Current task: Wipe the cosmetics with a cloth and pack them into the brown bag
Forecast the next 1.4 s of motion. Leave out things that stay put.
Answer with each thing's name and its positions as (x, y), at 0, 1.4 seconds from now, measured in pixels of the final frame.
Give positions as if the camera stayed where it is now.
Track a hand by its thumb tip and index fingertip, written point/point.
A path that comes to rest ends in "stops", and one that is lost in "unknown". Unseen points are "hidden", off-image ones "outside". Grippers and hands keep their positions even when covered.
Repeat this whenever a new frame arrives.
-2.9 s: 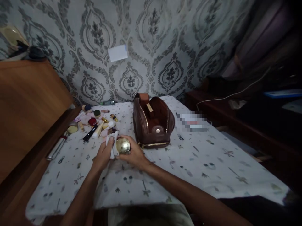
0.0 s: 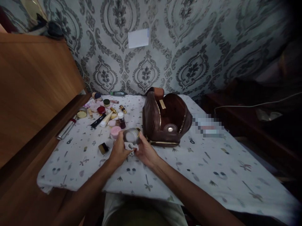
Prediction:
frosted jar with gold lid: (132, 136) (164, 91)
left hand: (133, 146)/(128, 134) (126, 151)/(135, 141)
right hand: (138, 131)/(130, 135) (160, 91)/(166, 87)

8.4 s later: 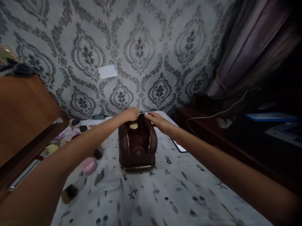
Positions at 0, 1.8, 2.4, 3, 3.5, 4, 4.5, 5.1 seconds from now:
frosted jar with gold lid: (52, 148) (52, 148) (52, 148) (52, 148) (52, 148) (52, 148) (52, 148) (66, 158)
white cloth: (107, 178) (107, 178) (107, 190) (97, 186) (72, 175) (67, 176) (61, 176) (61, 176)
right hand: (144, 115)/(143, 114) (106, 197)/(100, 183) (105, 196)/(98, 194) (107, 194)/(100, 188) (106, 193)/(101, 192) (94, 179)/(90, 174) (92, 174)/(89, 162) (92, 176)/(88, 163)

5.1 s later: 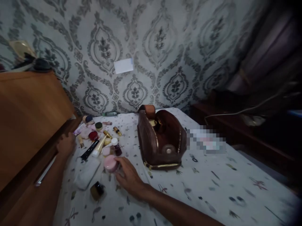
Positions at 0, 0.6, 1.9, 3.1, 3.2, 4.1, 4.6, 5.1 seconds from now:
frosted jar with gold lid: (86, 156) (109, 170) (130, 177) (128, 170) (130, 168) (129, 168) (126, 176) (118, 196)
white cloth: (87, 174) hidden (126, 176) (122, 165) (122, 166) (119, 172) (116, 172) (120, 168)
left hand: (74, 139)/(72, 137) (114, 174)/(111, 158) (125, 179)/(124, 174) (122, 155)/(128, 156) (123, 155)/(128, 155) (122, 159)/(124, 161) (123, 161)/(122, 165) (124, 162)/(126, 157)
right hand: (118, 174)/(113, 161) (108, 188)/(113, 157) (123, 190)/(124, 171) (124, 191)/(125, 164) (126, 187)/(126, 162) (124, 182)/(127, 161) (123, 192)/(122, 167) (120, 217)/(115, 182)

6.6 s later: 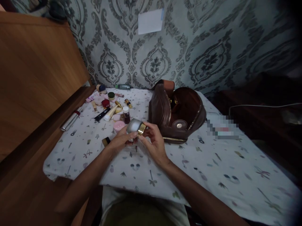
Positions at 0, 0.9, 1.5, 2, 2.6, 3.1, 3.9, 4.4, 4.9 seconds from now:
frosted jar with gold lid: (137, 127) (139, 128) (134, 134) (136, 130) (138, 134) (140, 138) (144, 130) (148, 132) (198, 107)
white cloth: (132, 139) (131, 137) (126, 125) hidden hidden (146, 125) (137, 119) (127, 143) (136, 137)
left hand: (139, 132)/(137, 130) (135, 123)/(138, 132) (127, 121)/(132, 122) (129, 120)/(136, 122) (133, 122)/(134, 129) (140, 134)/(147, 133) (131, 130)/(137, 121) (132, 142)/(130, 132) (135, 125)/(136, 130)
right hand: (139, 135)/(143, 123) (140, 135)/(142, 123) (135, 141)/(136, 127) (137, 137)/(141, 124) (134, 141)/(138, 125) (135, 142)/(137, 135) (141, 140)/(142, 123) (139, 143)/(148, 120) (187, 115)/(201, 96)

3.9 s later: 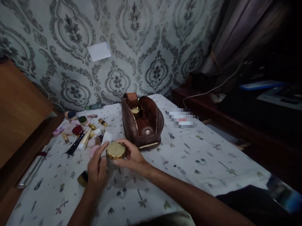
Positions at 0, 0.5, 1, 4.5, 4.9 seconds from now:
frosted jar with gold lid: (115, 151) (117, 153) (144, 119) hidden (138, 116)
white cloth: (107, 141) (106, 169) (112, 160) (122, 171) (123, 172)
left hand: (104, 155)/(108, 143) (112, 165)/(107, 154) (106, 149)/(112, 151) (116, 161)/(124, 163) (118, 162)/(125, 164)
right hand: (112, 164)/(112, 144) (111, 168)/(114, 141) (137, 129)/(143, 110) unknown

